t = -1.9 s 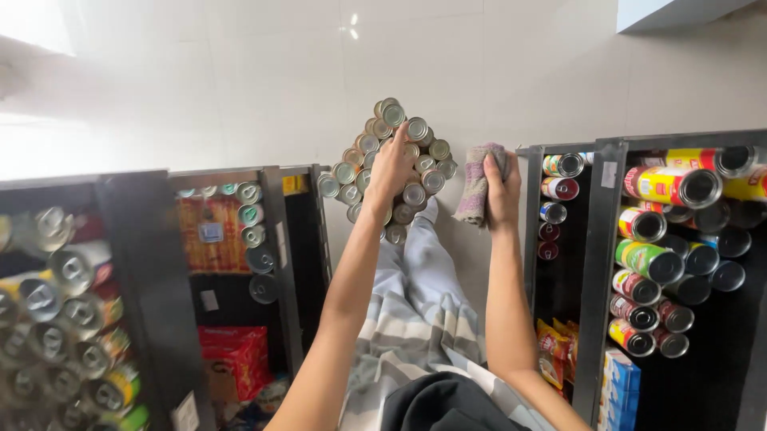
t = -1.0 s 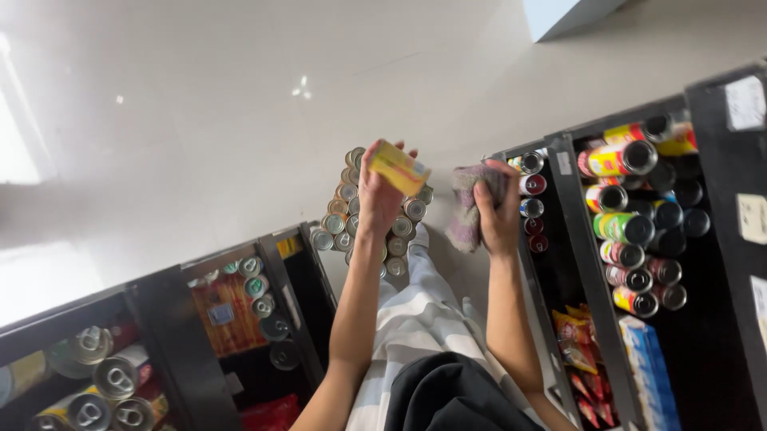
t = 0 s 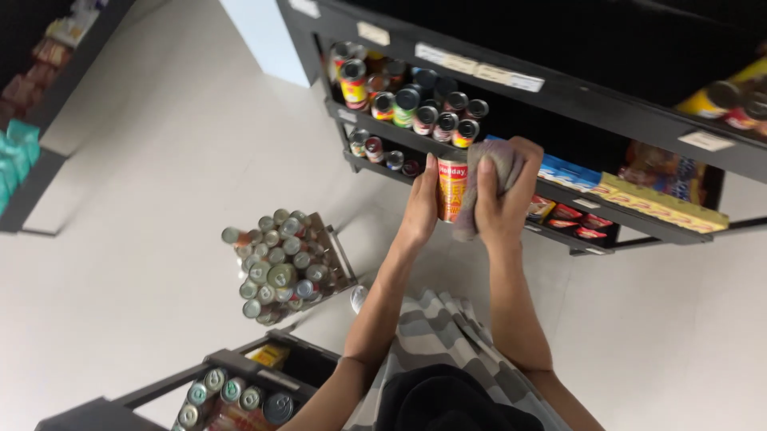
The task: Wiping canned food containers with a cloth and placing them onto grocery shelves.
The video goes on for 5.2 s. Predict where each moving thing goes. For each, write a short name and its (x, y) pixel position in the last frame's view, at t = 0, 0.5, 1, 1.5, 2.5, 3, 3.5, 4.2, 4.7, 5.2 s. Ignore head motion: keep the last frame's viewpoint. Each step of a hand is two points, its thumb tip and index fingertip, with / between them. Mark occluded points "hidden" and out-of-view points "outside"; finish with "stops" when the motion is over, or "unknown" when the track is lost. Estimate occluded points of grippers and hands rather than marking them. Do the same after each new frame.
purple-grey cloth: (489, 180) (641, 246) (728, 273) outside outside outside outside (645, 122) (398, 205) (311, 234)
yellow and red labelled can: (452, 188) (568, 242) (684, 268) (748, 227) outside (761, 89) outside stops
left hand: (430, 158)/(460, 164) (575, 217)/(580, 215) (708, 247)/(697, 236) outside/(747, 228) outside outside/(766, 71) outside (577, 126)/(558, 79) (383, 222)/(341, 191) (319, 253)/(302, 235)
right hand: (479, 164)/(500, 149) (635, 231)/(663, 218) (749, 254)/(761, 248) outside outside outside outside (636, 101)/(649, 83) (378, 195)/(378, 173) (308, 251)/(286, 214)

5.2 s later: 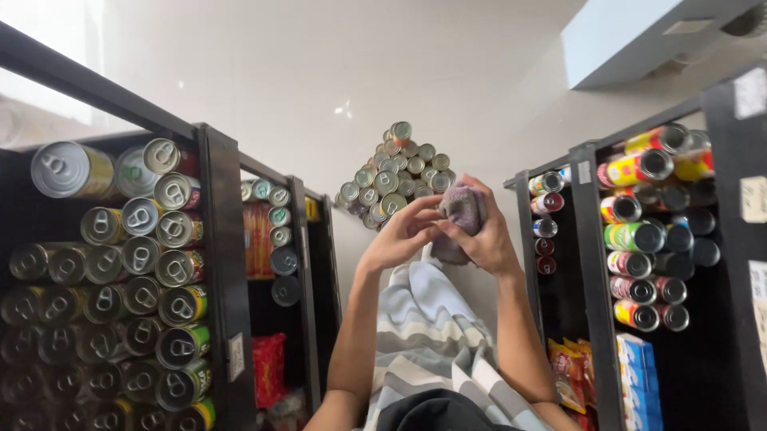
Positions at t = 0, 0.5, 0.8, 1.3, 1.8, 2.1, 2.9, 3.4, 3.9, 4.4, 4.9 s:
purple-grey cloth: (459, 219) (432, 200) (424, 199) (444, 203) (528, 274) (603, 370) outside outside outside outside outside
yellow and red labelled can: (401, 133) (401, 133) (401, 133) (420, 171) (516, 238) (595, 331) outside outside outside outside outside
left hand: (437, 230)/(445, 200) (405, 184)/(393, 160) (400, 178)/(379, 144) (426, 190)/(418, 165) (513, 244)/(523, 229) (596, 305)/(601, 306) outside outside outside outside outside
right hand: (440, 227)/(466, 180) (425, 203)/(431, 174) (417, 202)/(424, 176) (434, 206)/(448, 184) (528, 267)/(561, 246) (617, 370)/(669, 370) outside outside outside outside outside

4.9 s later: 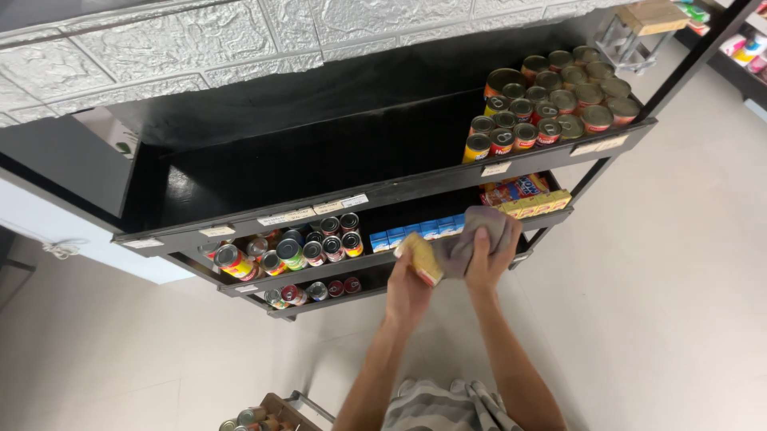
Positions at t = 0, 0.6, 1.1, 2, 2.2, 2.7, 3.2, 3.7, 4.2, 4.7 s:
purple-grey cloth: (477, 237) (585, 182) (581, 170) (532, 193) (481, 225) (354, 385) (342, 413) (358, 375) (358, 364) (363, 347)
yellow and red labelled can: (421, 259) (466, 104) (469, 102) (509, 147) stops
orange labelled can: hidden hidden hidden hidden hidden hidden outside (318, 411) (332, 367) (347, 364)
left hand: (406, 249)/(419, 240) (474, 106)/(457, 88) (479, 99)/(460, 89) (482, 158)/(461, 136) (438, 224)/(417, 205) outside outside (330, 404)/(303, 415) (329, 362)/(327, 356) (333, 364)/(345, 350)
right hand: (482, 233)/(497, 217) (602, 172)/(604, 165) (599, 157)/(604, 151) (539, 179)/(540, 171) (482, 214)/(482, 200) (343, 377)/(337, 365) (329, 408)/(326, 400) (346, 371)/(341, 354) (352, 368)/(340, 338) (355, 359)/(350, 319)

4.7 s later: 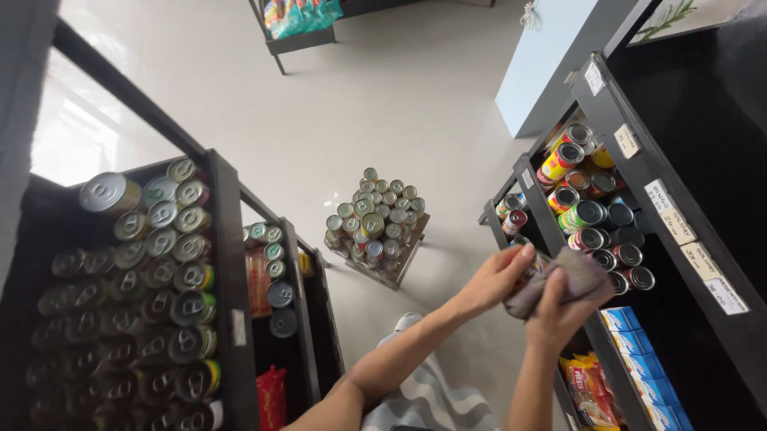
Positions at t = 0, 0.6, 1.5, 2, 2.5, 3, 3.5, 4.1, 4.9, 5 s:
purple-grey cloth: (563, 281) (539, 290) (674, 396) outside outside outside outside outside outside outside
orange labelled can: (529, 263) (521, 256) (644, 345) (628, 421) (648, 395) (641, 382) outside outside outside outside
left hand: (532, 249)/(535, 261) (527, 264)/(533, 254) (633, 332)/(647, 333) outside (666, 385)/(677, 402) (659, 374)/(666, 396) outside outside outside outside
right hand: (552, 273)/(595, 265) (540, 288)/(578, 281) (652, 379)/(706, 395) outside outside outside outside outside outside outside

